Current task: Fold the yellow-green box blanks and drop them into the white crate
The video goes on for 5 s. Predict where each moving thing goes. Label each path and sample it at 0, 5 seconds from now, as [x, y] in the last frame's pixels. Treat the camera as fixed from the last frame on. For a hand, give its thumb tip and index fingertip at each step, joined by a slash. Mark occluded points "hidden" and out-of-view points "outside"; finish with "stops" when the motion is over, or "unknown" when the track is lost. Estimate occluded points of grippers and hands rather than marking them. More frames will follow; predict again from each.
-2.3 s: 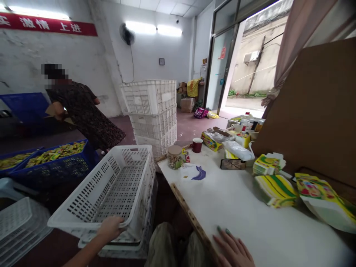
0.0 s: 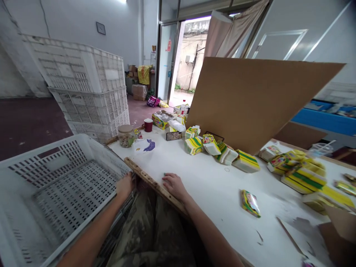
stack of yellow-green box blanks: [246, 161] [224, 177]
right hand: [164, 183]/[161, 179] [217, 178]/[230, 180]

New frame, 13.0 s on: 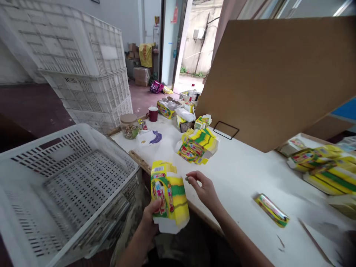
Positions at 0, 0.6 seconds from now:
right hand: [190, 176]/[188, 178] [180, 197]/[174, 186]

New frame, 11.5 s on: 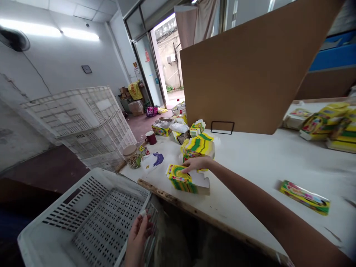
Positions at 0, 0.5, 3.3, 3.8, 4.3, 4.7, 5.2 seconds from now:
single yellow-green box blank: hidden hidden [188, 218] [182, 225] [175, 227] [173, 229] [174, 223]
left hand: [146, 216]/[145, 213] [141, 225]/[136, 227] [192, 245]/[180, 209] [191, 241]/[182, 220] [181, 233]/[169, 208] [182, 245]/[164, 207] [174, 236]/[164, 207]
right hand: [182, 172]/[183, 169] [189, 180]/[192, 176] [191, 217]/[190, 192] unknown

